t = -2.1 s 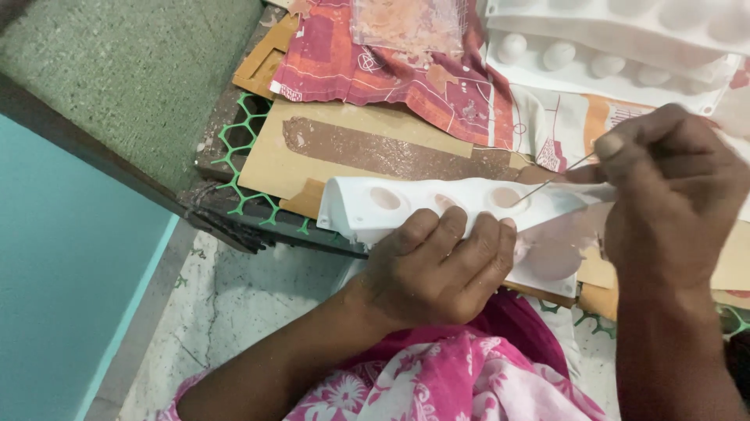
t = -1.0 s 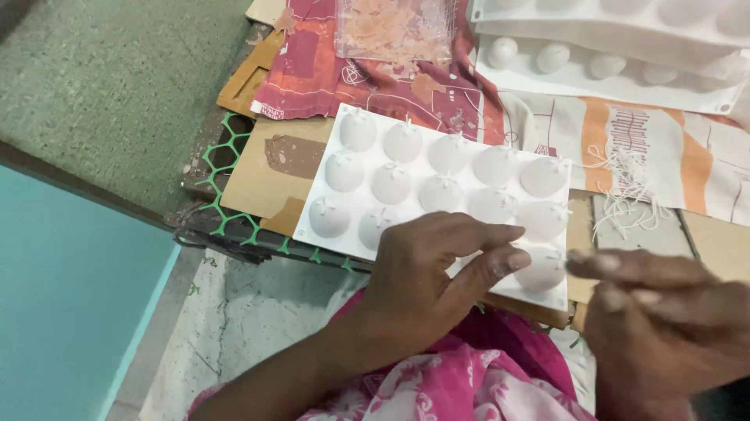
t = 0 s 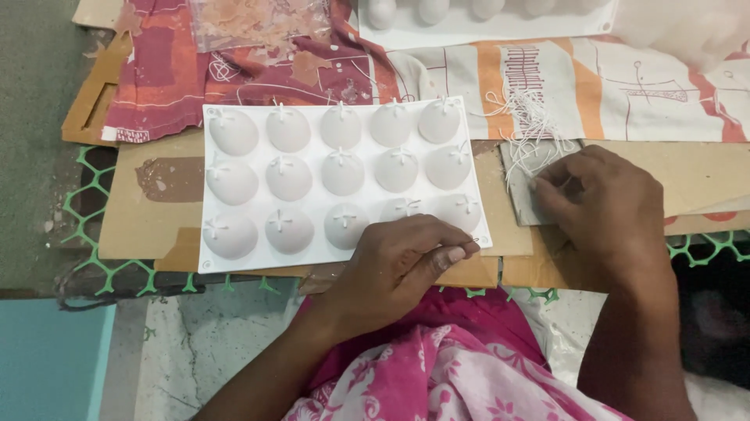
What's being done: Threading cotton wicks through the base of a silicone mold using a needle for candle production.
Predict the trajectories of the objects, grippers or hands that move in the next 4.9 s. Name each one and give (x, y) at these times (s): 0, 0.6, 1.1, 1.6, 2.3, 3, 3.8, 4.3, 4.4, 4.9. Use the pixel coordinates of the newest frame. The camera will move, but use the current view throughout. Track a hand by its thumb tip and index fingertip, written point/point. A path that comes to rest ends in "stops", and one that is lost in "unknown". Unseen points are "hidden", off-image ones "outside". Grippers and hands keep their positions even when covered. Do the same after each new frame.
long metal needle: (539, 215) (466, 244) (440, 210) (431, 197) (440, 200) (433, 208) (443, 223) (448, 223) (448, 222) (443, 229)
white cotton wick: hidden hidden (555, 153) (490, 221) (463, 234) (478, 212) (454, 211) (458, 213) (458, 212) (459, 220)
left hand: (458, 252)/(465, 245) (457, 258)/(464, 252) (439, 232)/(449, 186) (447, 227)/(454, 217) (447, 243)/(452, 226) (417, 247)/(439, 224) (427, 253)/(446, 242) (424, 259)/(448, 247) (423, 259)/(447, 247) (414, 269)/(444, 255)
right hand: (539, 190)/(546, 179) (530, 171)/(536, 155) (575, 162)/(575, 163) (537, 213)/(527, 213) (470, 240)/(456, 213) (489, 209)/(487, 205) (469, 212)/(468, 203) (462, 220)/(464, 206) (464, 221)/(464, 209) (488, 194)/(462, 190)

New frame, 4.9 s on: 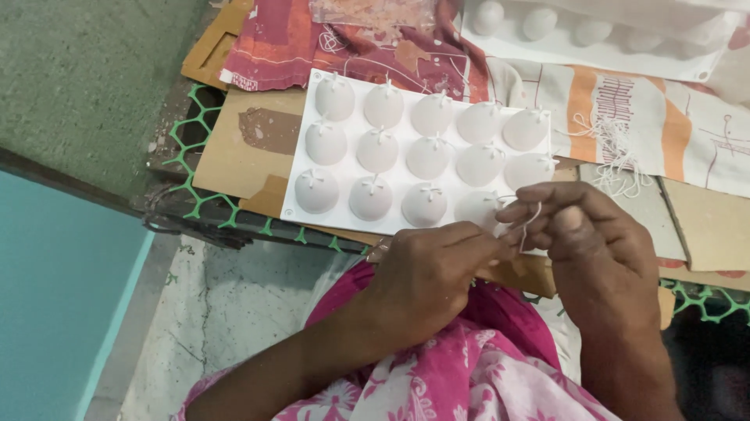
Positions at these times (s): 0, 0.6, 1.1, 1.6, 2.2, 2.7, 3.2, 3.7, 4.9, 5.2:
white silicone mold with 15 cavities: (424, 160) (424, 160) (417, 156) (417, 158) (429, 163) (438, 136) (457, 71) (446, 65) (456, 154) (441, 167)
long metal needle: (509, 230) (488, 140) (461, 124) (449, 136) (452, 133) hidden hidden hidden hidden hidden
white cotton wick: (529, 225) (553, 138) (501, 110) (490, 123) hidden hidden hidden hidden hidden (440, 158)
left hand: (470, 263)/(506, 255) (408, 172)/(408, 159) (424, 135)/(423, 139) (428, 140)/(425, 138) (446, 166)/(439, 152) (455, 173)/(456, 146) (419, 32)/(404, 33) (409, 31)/(397, 36) (469, 201)/(461, 182) (435, 244)/(430, 228)
right hand: (566, 204)/(538, 196) (535, 130)/(555, 136) (494, 108)/(501, 118) (482, 113)/(494, 118) (511, 265)/(527, 225) (583, 227)/(594, 221) (463, 139)/(458, 118) (451, 117)/(459, 113) (615, 289)/(617, 289) (592, 291)/(589, 290)

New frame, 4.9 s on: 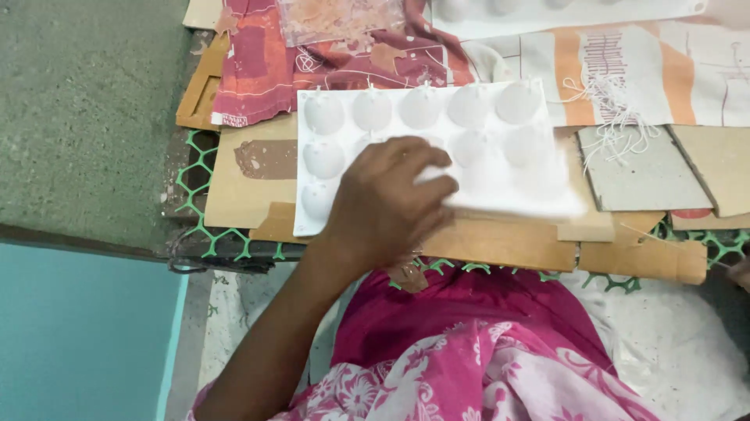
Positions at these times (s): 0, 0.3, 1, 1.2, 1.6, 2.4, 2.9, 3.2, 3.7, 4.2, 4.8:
white silicone mold with 15 cavities: (431, 154) (420, 171) (416, 168) (419, 166) (411, 168) (407, 168) (405, 164) (410, 165) (417, 167) (417, 159) (417, 159)
long metal needle: hidden hidden (588, 203) (573, 198) (571, 197) (581, 192) (608, 188) (601, 175) (600, 176) (599, 176) (529, 196)
white cotton wick: hidden (417, 162) hidden hidden hidden hidden hidden hidden (415, 157) (416, 148) (419, 135)
left hand: (457, 196)/(445, 180) (430, 245)/(420, 231) (398, 153)/(391, 155) (400, 149)/(409, 143) (396, 148)/(386, 152) (401, 164)/(409, 150) (399, 161)/(398, 142) (403, 164)/(392, 149) (417, 140)/(416, 133) (404, 141)/(393, 135) (547, 220)/(554, 201)
right hand: (640, 255)/(643, 254) (614, 261)/(613, 260) (620, 236)/(613, 235) (613, 232)/(605, 232) (616, 232)/(607, 227) (615, 229)/(611, 228) (629, 222)/(625, 222) (619, 213)/(617, 216) (626, 214)/(619, 216) (625, 212)/(620, 214) (549, 240)/(547, 233)

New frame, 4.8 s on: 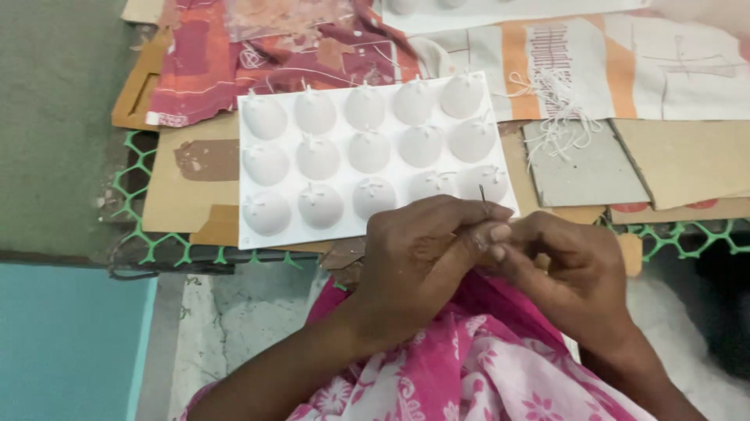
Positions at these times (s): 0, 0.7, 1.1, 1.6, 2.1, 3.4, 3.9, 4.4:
long metal needle: (484, 202) (434, 134) (449, 165) (481, 241) hidden (432, 164) (455, 198) (453, 202)
white cotton wick: hidden (519, 130) (624, 101) (518, 227) (501, 247) (472, 203) (465, 179) (465, 181)
left hand: (496, 232)/(504, 211) (436, 162)/(448, 130) (446, 183)/(450, 170) (459, 246)/(487, 217) (446, 276)/(475, 268) (444, 221)/(450, 201) (438, 235)/(457, 211) (433, 234)/(454, 217)
right hand: (509, 246)/(508, 238) (534, 141)/(542, 132) (670, 76)/(670, 76) (539, 230)/(539, 167) (527, 247)/(522, 193) (486, 209)/(479, 198) (484, 174)/(481, 166) (483, 178)/(483, 170)

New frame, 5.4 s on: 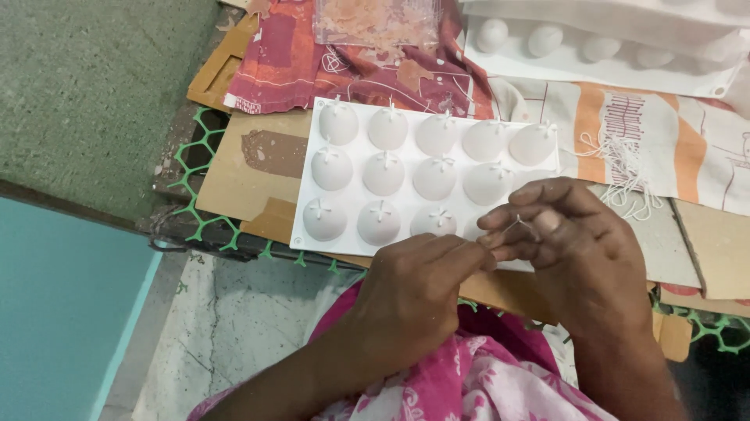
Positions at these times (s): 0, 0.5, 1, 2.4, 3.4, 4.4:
white silicone mold with 15 cavities: (431, 184) (431, 184) (431, 184) (427, 178) (416, 180) (464, 154)
long metal needle: (504, 232) (500, 237) (572, 192) (546, 190) (403, 199) (387, 89)
white cotton wick: (526, 226) (514, 235) (673, 166) (634, 164) (449, 186) hidden
left hand: (451, 275)/(484, 263) (448, 286)/(483, 255) (363, 197)/(360, 187) (370, 200)/(363, 194) (378, 208)/(377, 196) (391, 116)/(377, 121)
right hand: (551, 213)/(524, 199) (516, 222)/(509, 213) (644, 185)/(627, 191) (612, 188)/(601, 191) (446, 177)/(450, 175) (427, 205)/(433, 193)

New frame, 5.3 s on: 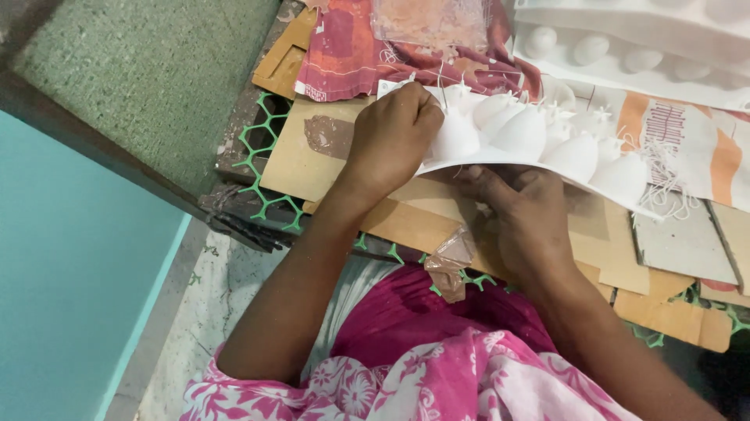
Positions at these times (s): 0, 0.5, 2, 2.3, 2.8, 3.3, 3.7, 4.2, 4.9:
white silicone mold with 15 cavities: (516, 138) (517, 132) (487, 152) stops
long metal needle: (444, 99) (444, 92) (513, 234) (538, 226) (531, 217) (542, 233) (545, 239) stops
white cotton wick: hidden hidden (559, 244) (553, 252) (532, 252) (553, 227) (549, 231) stops
left hand: (436, 106)/(423, 113) (437, 107)/(426, 111) (518, 237)/(522, 226) (545, 246)/(536, 235) (542, 238)/(525, 238) (542, 255)/(533, 252) (542, 261)/(528, 258) (539, 263)/(527, 257) (537, 239)/(529, 234)
right hand: (471, 170)/(463, 156) (466, 160)/(464, 155) (580, 244)/(571, 240) (572, 253)/(565, 248) (537, 259)/(538, 233) (564, 229)/(566, 221) (557, 237)/(555, 231) (556, 238)/(554, 233) (555, 235)/(585, 207)

